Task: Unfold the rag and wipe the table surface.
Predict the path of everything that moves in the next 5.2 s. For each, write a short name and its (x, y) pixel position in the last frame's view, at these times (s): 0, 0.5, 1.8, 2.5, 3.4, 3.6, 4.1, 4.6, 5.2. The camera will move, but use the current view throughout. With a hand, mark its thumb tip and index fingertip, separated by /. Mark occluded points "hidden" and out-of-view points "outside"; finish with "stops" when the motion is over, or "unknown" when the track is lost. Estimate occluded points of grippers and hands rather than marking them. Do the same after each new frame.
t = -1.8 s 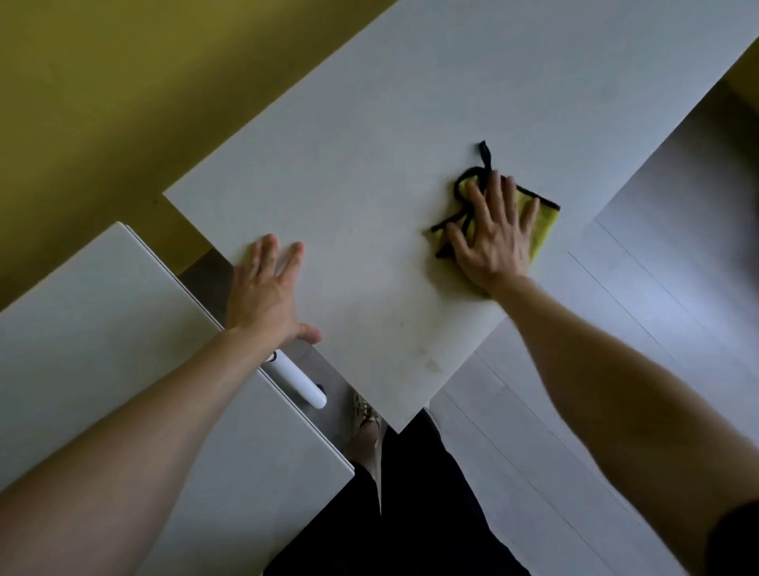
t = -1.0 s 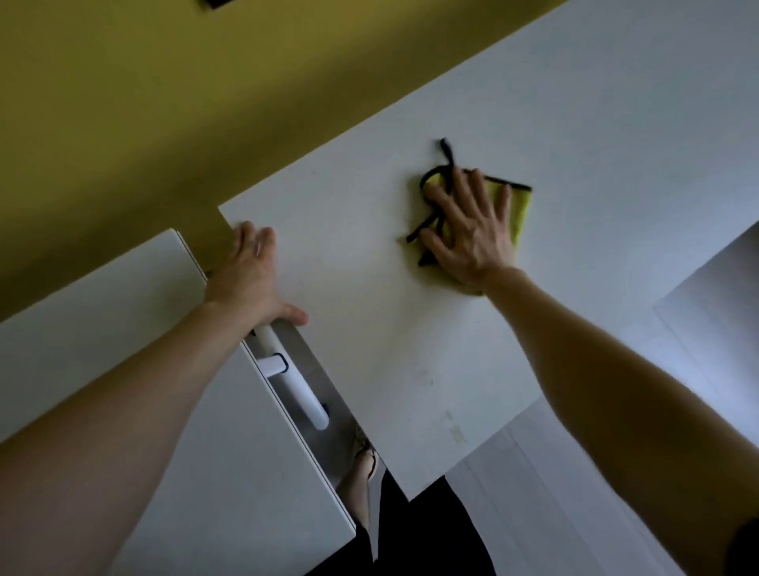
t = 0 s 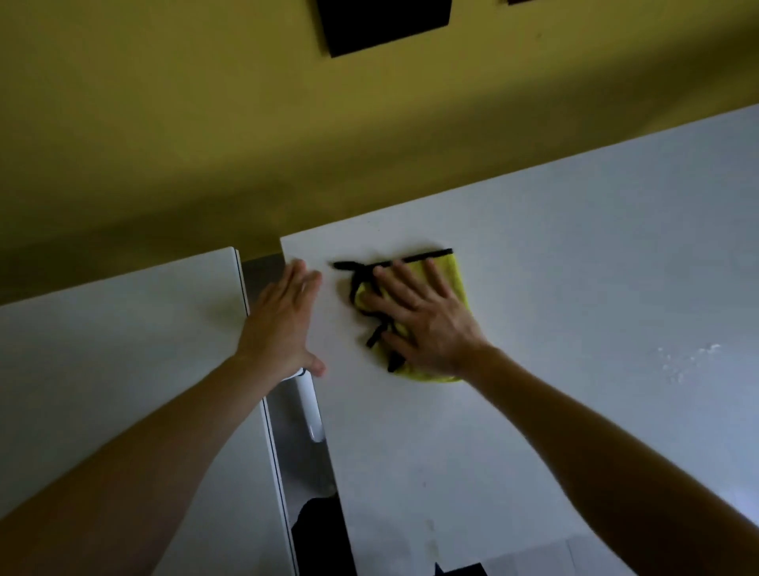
yellow rag with black trim: (413, 311) (356, 274) (328, 269) (333, 252) (373, 474) (370, 445) (381, 516) (503, 491) (420, 501)
left hand: (335, 374)/(315, 265) (338, 367)/(291, 260) (263, 412)/(211, 297) (263, 411)/(213, 296) (260, 413)/(219, 294) (262, 411)/(239, 333) (278, 535)/(247, 413) (291, 504)/(255, 423) (382, 422)/(386, 368)
right hand: (386, 327)/(371, 285) (315, 287)/(307, 244) (290, 273)/(298, 231) (293, 257)/(305, 218) (337, 479)/(342, 424) (330, 447)/(332, 392) (334, 517)/(341, 461) (464, 477)/(485, 432) (391, 508)/(409, 450)

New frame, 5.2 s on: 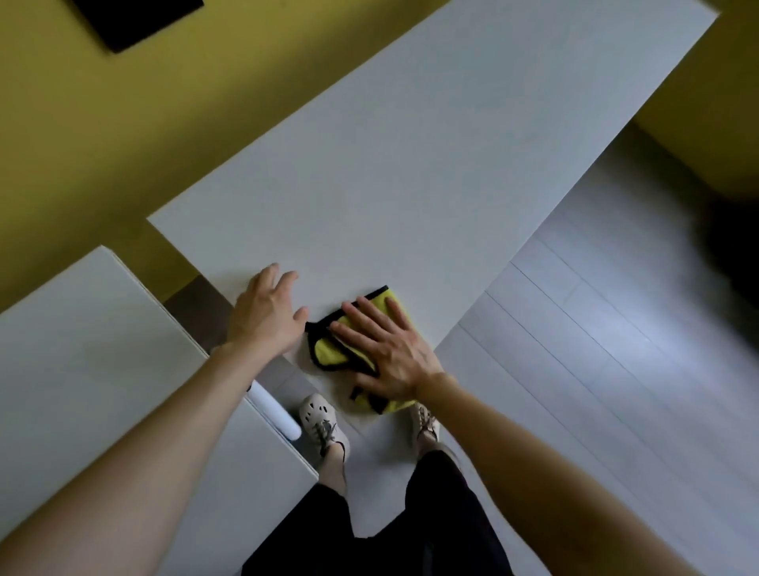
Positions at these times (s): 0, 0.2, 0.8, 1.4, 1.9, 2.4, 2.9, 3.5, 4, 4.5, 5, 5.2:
yellow rag with black trim: (368, 349) (468, 255) (459, 220) (405, 246) (385, 227) (417, 121) (403, 109) (358, 119) (293, 165) (356, 113) (414, 120) (384, 160)
left hand: (308, 305)/(291, 270) (343, 323)/(303, 258) (346, 345)/(320, 245) (336, 313)/(320, 242) (333, 241)/(284, 168) (338, 235)/(283, 161) (341, 233)/(283, 159) (338, 233)/(271, 163) (333, 230)/(249, 196) (332, 284)/(259, 215) (329, 281)/(257, 214) (325, 283)/(257, 216)
right hand: (351, 370)/(340, 319) (440, 253)/(450, 214) (438, 230)/(435, 188) (397, 266)/(372, 224) (372, 251)/(347, 214) (391, 128)/(396, 91) (383, 119)/(374, 87) (339, 132)/(319, 102) (269, 177)/(248, 150) (330, 127)/(333, 92) (393, 131)/(385, 102) (365, 179)/(359, 144)

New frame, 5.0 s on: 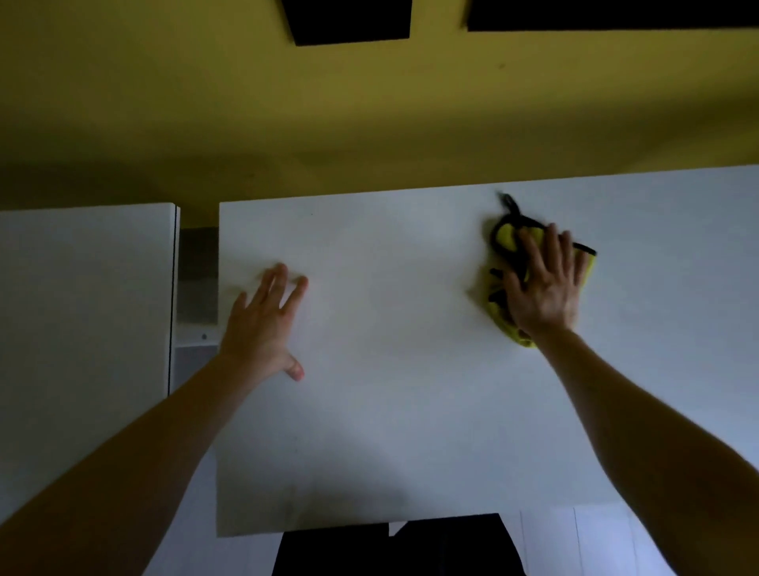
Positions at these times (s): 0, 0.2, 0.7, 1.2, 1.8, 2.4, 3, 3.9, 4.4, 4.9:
yellow rag with black trim: (537, 278) (469, 297) (608, 366) (569, 420) (567, 448) (578, 395) (632, 293) (542, 241) (617, 229) outside
left hand: (313, 376)/(302, 268) (310, 374)/(301, 269) (359, 390)/(371, 282) (495, 454)/(508, 342) (518, 455)/(524, 344) (521, 398)/(527, 311) (506, 335)/(514, 227) (508, 333)/(512, 224) (543, 301)/(547, 229) (671, 294)/(667, 219)
right hand: (505, 274)/(524, 236) (433, 302)/(457, 261) (576, 356)/(601, 319) (544, 427)/(553, 376) (538, 469)/(535, 415) (551, 411)/(545, 361) (594, 291)/(612, 248) (517, 244)/(511, 204) (590, 235)/(588, 196) outside

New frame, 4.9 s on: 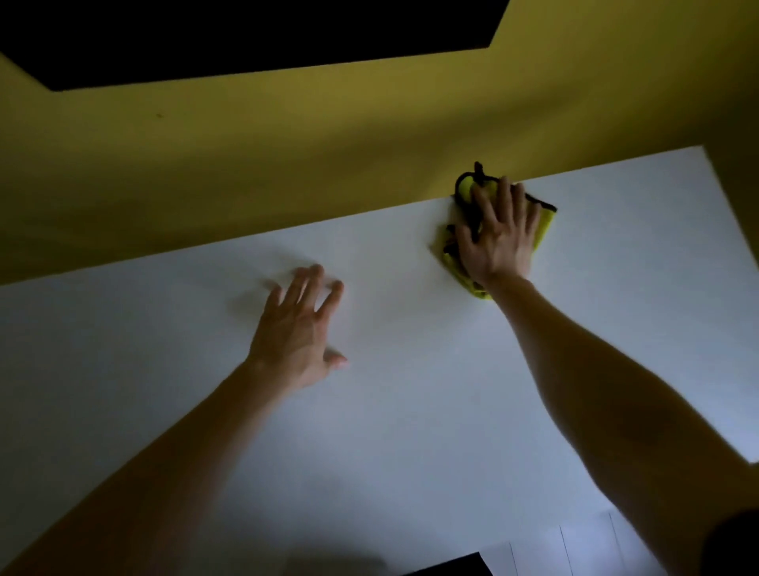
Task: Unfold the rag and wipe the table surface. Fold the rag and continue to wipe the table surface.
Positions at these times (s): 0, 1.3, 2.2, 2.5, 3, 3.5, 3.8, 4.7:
yellow rag with black trim: (493, 233) (477, 301) (515, 418) (467, 445) (557, 466) (516, 489) (500, 492) (544, 486)
left hand: (354, 355)/(342, 272) (349, 355)/(337, 273) (354, 406)/(363, 318) (348, 456)/(374, 345) (348, 454)/(377, 346) (348, 452)/(378, 345) (347, 449)/(376, 342) (431, 435)/(451, 357)
right hand: (456, 230)/(473, 192) (442, 303)/(459, 259) (483, 407)/(506, 366) (425, 429)/(463, 392) (517, 441)/(556, 416) (489, 469)/(518, 437) (458, 463)/(501, 431) (605, 482)/(600, 482)

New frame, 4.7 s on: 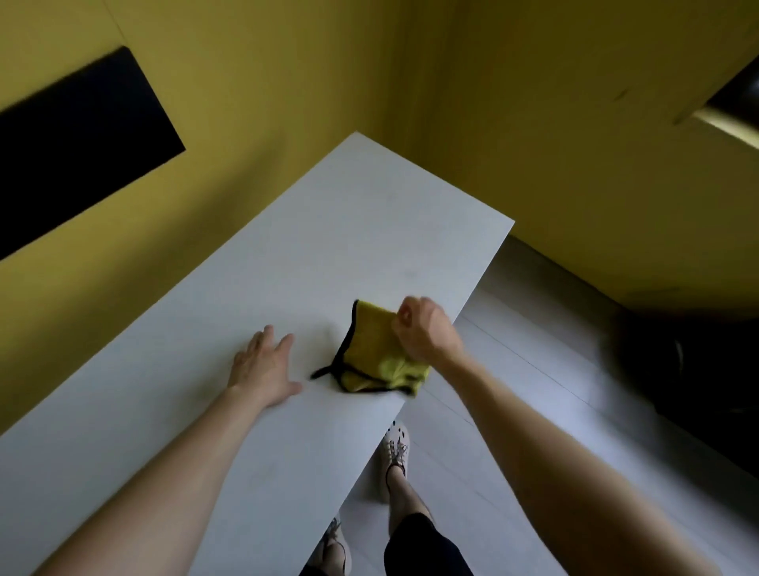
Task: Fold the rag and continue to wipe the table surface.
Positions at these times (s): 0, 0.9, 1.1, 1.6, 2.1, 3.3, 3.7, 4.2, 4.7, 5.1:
yellow rag with black trim: (379, 350) (400, 296) (386, 317) (385, 271) (432, 270) (345, 221) (313, 254) (273, 245) (300, 226) (374, 161)
left hand: (308, 383)/(288, 329) (325, 290)/(315, 264) (314, 290)/(299, 263) (314, 290)/(300, 264) (313, 291)/(300, 267) (277, 288)/(253, 264) (274, 287)/(251, 264) (272, 292)/(248, 272) (272, 290)/(249, 270) (288, 283)/(255, 263)
right hand: (400, 319)/(402, 323) (373, 299)/(372, 261) (362, 340)/(345, 300) (354, 278)/(364, 243) (401, 264)/(407, 238) (317, 227)/(327, 198) (297, 271)/(280, 244) (257, 261)/(232, 240) (285, 236)/(272, 213) (358, 163)/(353, 145)

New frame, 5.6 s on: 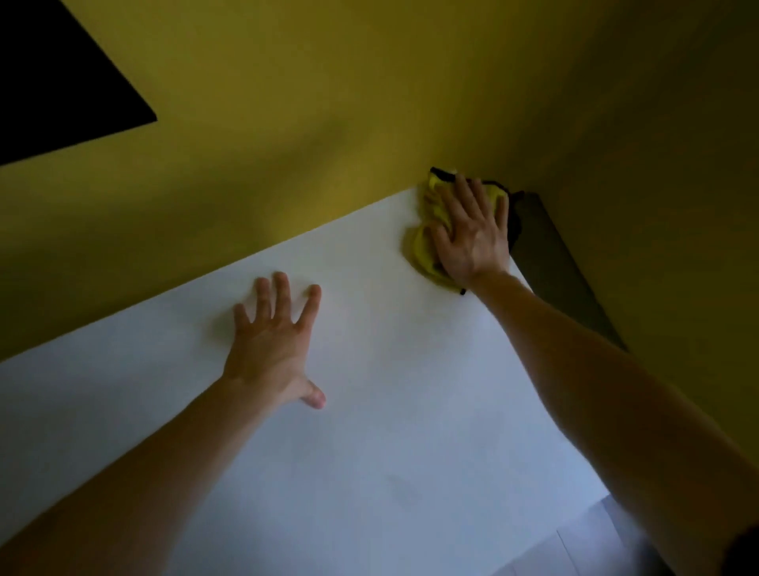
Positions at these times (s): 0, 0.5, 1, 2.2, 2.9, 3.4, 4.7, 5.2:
yellow rag with black trim: (465, 230) (451, 285) (426, 381) (572, 402) (534, 484) (606, 466) (575, 483) (579, 486)
left hand: (331, 397)/(310, 277) (333, 399)/(314, 274) (332, 402)/(313, 276) (370, 504)/(378, 367) (368, 509)/(380, 371) (369, 549)/(440, 432) (417, 553)/(438, 433) (429, 510)/(455, 466)
right hand: (433, 221)/(442, 185) (414, 281)/(424, 237) (394, 383)/(380, 332) (521, 388)/(570, 343) (482, 454)/(530, 421) (565, 435)/(609, 418) (569, 466)/(623, 468) (585, 470)/(646, 476)

